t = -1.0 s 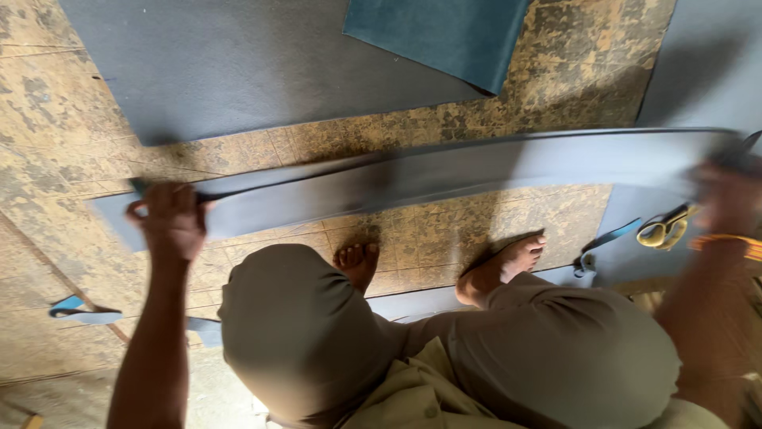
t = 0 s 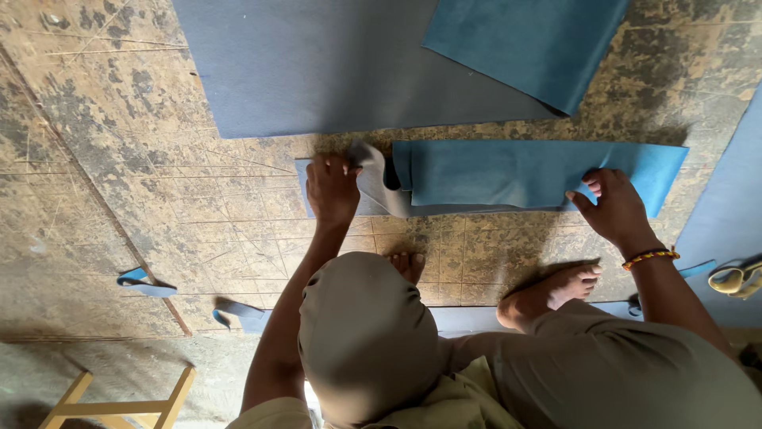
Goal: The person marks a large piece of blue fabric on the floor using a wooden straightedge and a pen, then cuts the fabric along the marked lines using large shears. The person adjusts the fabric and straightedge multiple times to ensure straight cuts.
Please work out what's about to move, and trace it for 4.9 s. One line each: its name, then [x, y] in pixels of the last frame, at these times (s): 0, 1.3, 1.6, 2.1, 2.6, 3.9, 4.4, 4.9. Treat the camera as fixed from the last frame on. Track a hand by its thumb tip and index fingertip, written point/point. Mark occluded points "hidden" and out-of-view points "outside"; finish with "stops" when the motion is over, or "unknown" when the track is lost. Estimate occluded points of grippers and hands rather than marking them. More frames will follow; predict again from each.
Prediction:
long blue fabric strip: [512, 176] [507, 178] [457, 179] [401, 170] [394, 181] hidden hidden hidden
large blue fabric piece: [381, 66] [381, 66] [381, 66] [381, 66] [381, 66] [429, 33] [522, 38] [533, 39]
left hand: [355, 172]/[341, 165] [399, 210]/[397, 199] [396, 199]/[413, 192] [345, 185]/[351, 189] [339, 190]/[309, 184] [339, 54]/outside [330, 68]/outside [341, 53]/outside
right hand: [571, 197]/[588, 184] [644, 178]/[681, 169] [548, 221]/[534, 203] [520, 182]/[535, 181] [458, 186]/[482, 165] [479, 42]/[480, 42] [573, 1]/outside [449, 16]/outside

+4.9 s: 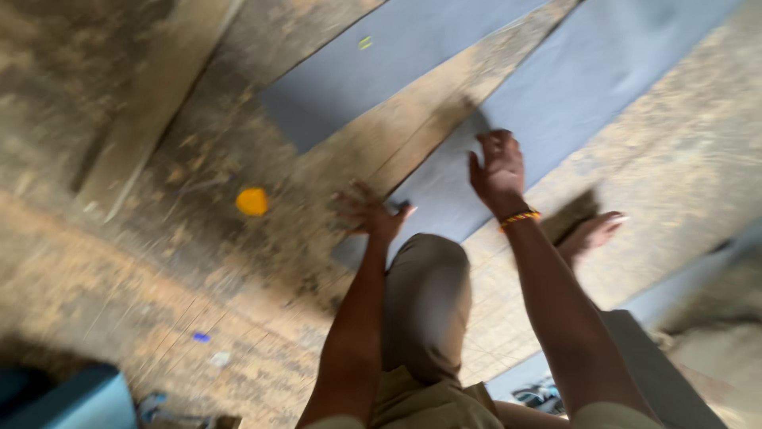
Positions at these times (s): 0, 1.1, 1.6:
large blue fabric piece: [536, 119] [520, 131] [520, 131]
yellow tape measure: [251, 201] [212, 192] [246, 185]
blue ballpoint pen: [210, 187] [210, 187] [254, 170]
left hand: [414, 207]/[351, 183] [221, 185]/[211, 186] [264, 175]/[255, 170]
right hand: [472, 156]/[479, 138] [437, 250]/[437, 213] [421, 233]/[427, 210]

